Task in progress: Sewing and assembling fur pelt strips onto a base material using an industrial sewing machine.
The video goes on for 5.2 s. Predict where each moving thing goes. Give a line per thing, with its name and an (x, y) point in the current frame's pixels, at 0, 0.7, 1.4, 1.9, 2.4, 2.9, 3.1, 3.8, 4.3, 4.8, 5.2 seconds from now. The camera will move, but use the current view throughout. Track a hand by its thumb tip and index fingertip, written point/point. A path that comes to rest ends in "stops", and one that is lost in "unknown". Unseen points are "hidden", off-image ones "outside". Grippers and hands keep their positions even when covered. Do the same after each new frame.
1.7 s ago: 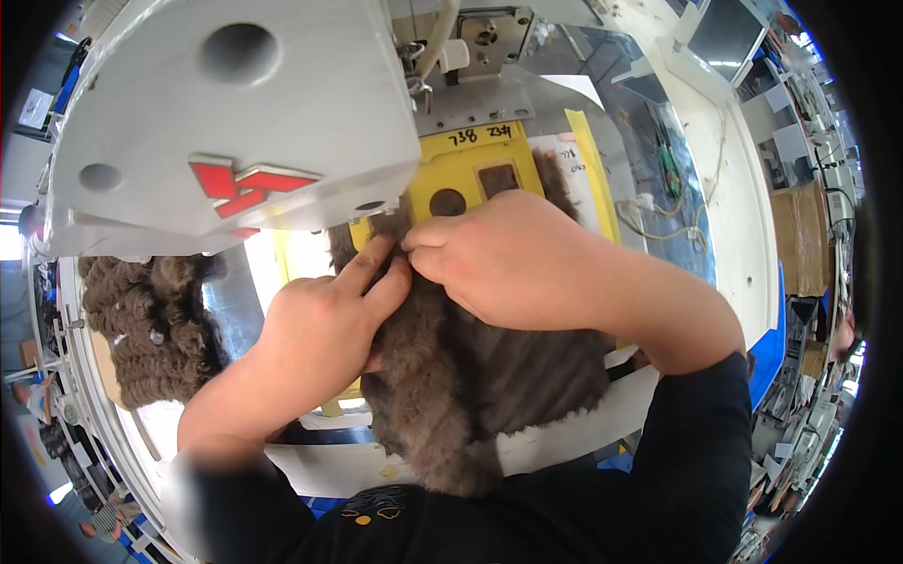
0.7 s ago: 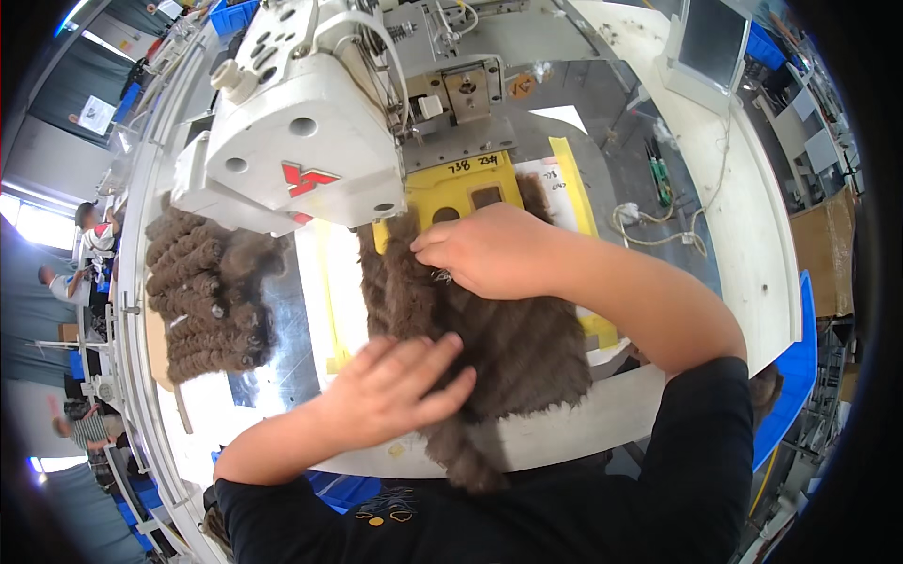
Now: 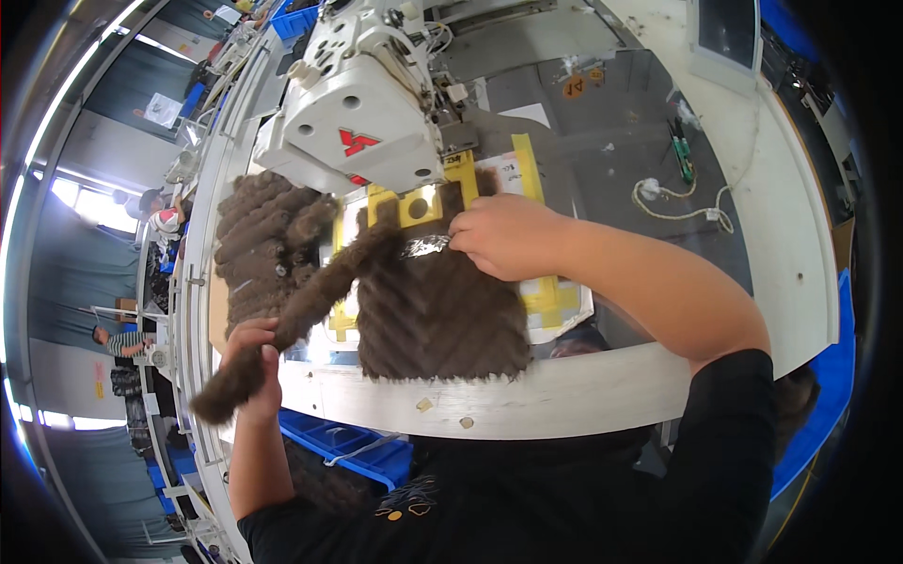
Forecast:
brown fur handle strip: (313, 299) (349, 331) (404, 344) (435, 348) (439, 353) (444, 343) (447, 347) (443, 284) (441, 316) (417, 301) (442, 278)
left hand: (274, 349)/(270, 335) (300, 433)/(300, 427) (404, 275)/(386, 260) (421, 312)/(405, 280) (434, 338)/(426, 296) (420, 335)/(403, 286) (466, 352)/(461, 299) (468, 302)/(469, 294) (457, 325)/(466, 302) (443, 308)/(440, 286) (438, 294)/(439, 253)
right hand: (480, 256)/(466, 249) (389, 325)/(410, 339) (392, 366)/(418, 376) (433, 391)/(441, 394) (444, 407)/(460, 418) (481, 419)/(510, 415) (509, 377)/(526, 369) (454, 302)/(443, 252) (449, 324)/(440, 299) (444, 321)/(440, 283) (450, 307)/(462, 276)

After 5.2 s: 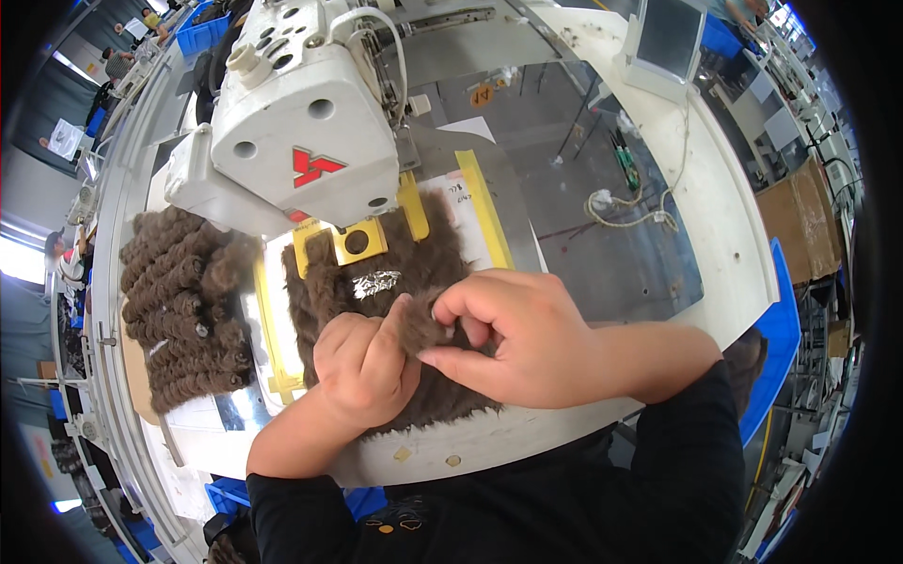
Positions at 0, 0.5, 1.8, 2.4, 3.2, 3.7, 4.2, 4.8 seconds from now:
brown fur handle strip: (415, 324) (415, 321) (419, 315) (398, 373) (424, 353) (423, 365) (430, 350) (428, 340)
left hand: (402, 339)/(407, 295) (405, 340)/(409, 292) (412, 337)/(411, 313) (433, 371)/(417, 358) (462, 381)/(435, 367) (418, 317)/(452, 272) (406, 295)/(414, 260) (403, 273)/(407, 242)
right hand: (437, 357)/(446, 321) (440, 348)/(450, 324) (435, 350)/(450, 341) (430, 401)/(405, 353) (438, 380)/(428, 343) (438, 246)/(448, 240) (425, 241)/(424, 223) (411, 213)/(408, 192)

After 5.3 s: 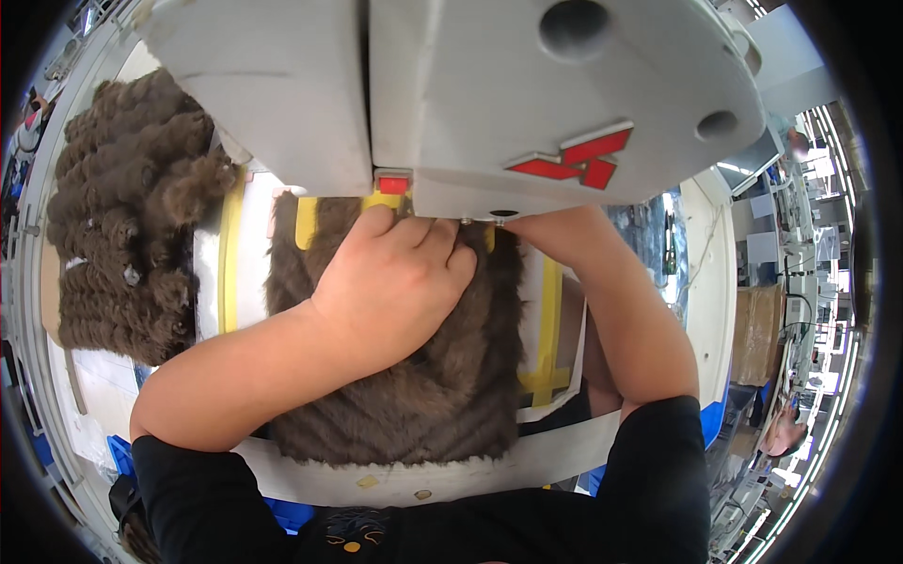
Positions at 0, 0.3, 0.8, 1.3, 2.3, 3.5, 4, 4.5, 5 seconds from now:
brown fur handle strip: (435, 378) (435, 381) (433, 380) (431, 382) (422, 378) (433, 388) (449, 387) (453, 373) (452, 355)
left hand: (437, 278)/(441, 261) (433, 281)/(441, 263) (422, 273)/(440, 252) (425, 271)/(435, 257) (411, 274)/(425, 253) (422, 297)/(456, 253) (431, 320)/(461, 272) (429, 301)/(459, 253) (427, 283)/(446, 236)
right hand: (482, 208)/(482, 176) (486, 202)/(481, 176) (477, 200)/(478, 166) (507, 257)/(480, 236) (493, 260)/(481, 249) (500, 238)/(475, 228) (507, 234)/(480, 224) (514, 223)/(497, 213) (509, 200)/(492, 181)

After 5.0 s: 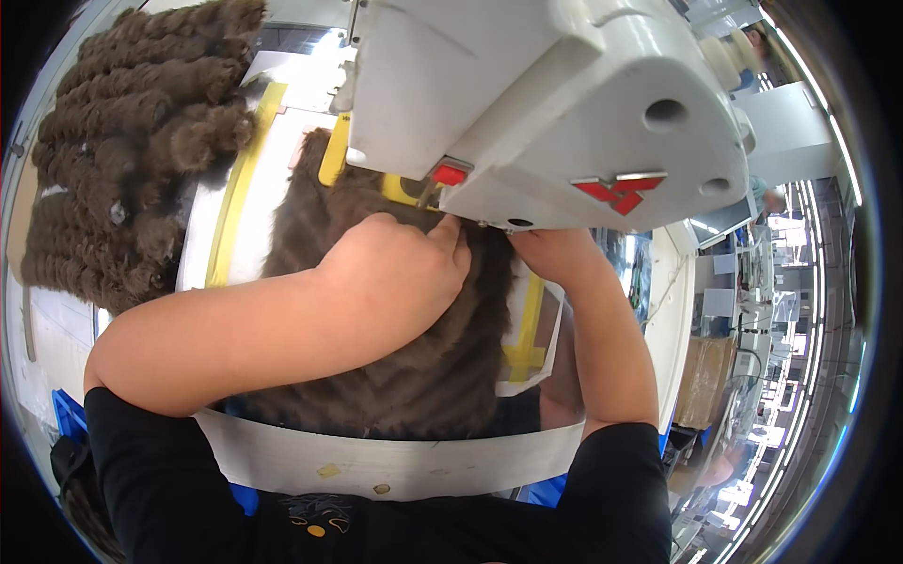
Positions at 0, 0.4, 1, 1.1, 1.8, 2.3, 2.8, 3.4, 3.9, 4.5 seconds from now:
brown fur handle strip: (430, 350) (410, 346) (397, 344) (387, 343) (387, 366) (389, 376) (376, 373) (411, 366) (473, 342) (457, 447)
brown fur panel with silver logo: (409, 352) (409, 352) (409, 352) (409, 352) (409, 352) (409, 352) (409, 352) (420, 341) (478, 364) (481, 425)
left hand: (419, 276)/(444, 235) (402, 269)/(431, 226) (387, 266)/(418, 236) (384, 262)/(416, 234) (381, 285)/(409, 252) (376, 312)/(427, 264) (355, 323)/(419, 260) (397, 376)/(383, 333) (441, 370)/(432, 337) (400, 444)/(435, 423)
right hand: (504, 213)/(492, 193) (496, 212)/(484, 192) (479, 260)/(451, 241) (477, 260)/(449, 241) (463, 277)/(440, 263) (463, 289)/(450, 280) (455, 285)/(444, 278) (457, 359)/(433, 329) (500, 370)/(511, 343) (487, 460)/(502, 441)

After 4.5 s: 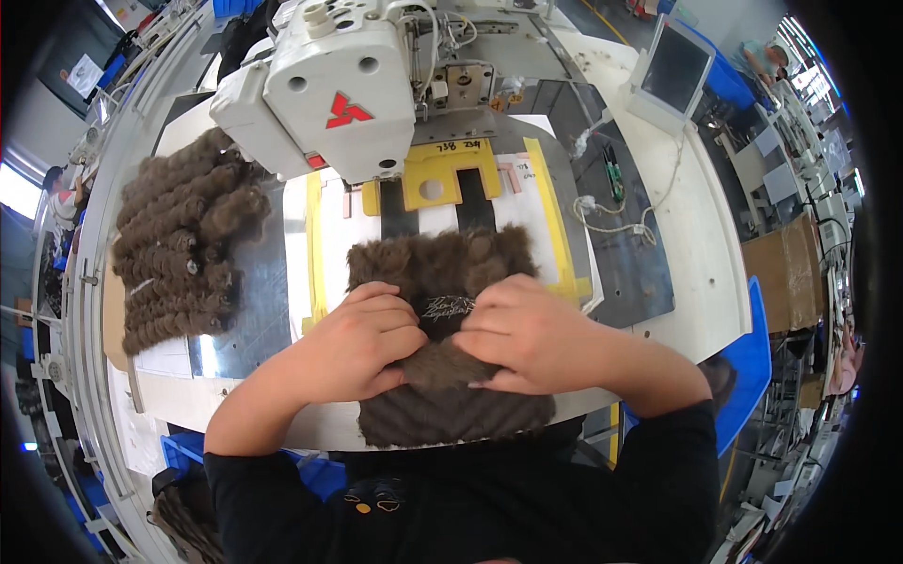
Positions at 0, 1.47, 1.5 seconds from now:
brown fur handle strip: (444, 367) (420, 250) (421, 248)
brown fur panel with silver logo: (449, 336) (434, 384) (435, 383)
left hand: (403, 377)/(418, 347) (377, 249)/(382, 254) (377, 249)/(383, 254)
right hand: (479, 377)/(477, 350) (452, 236)/(457, 247) (452, 232)/(454, 245)

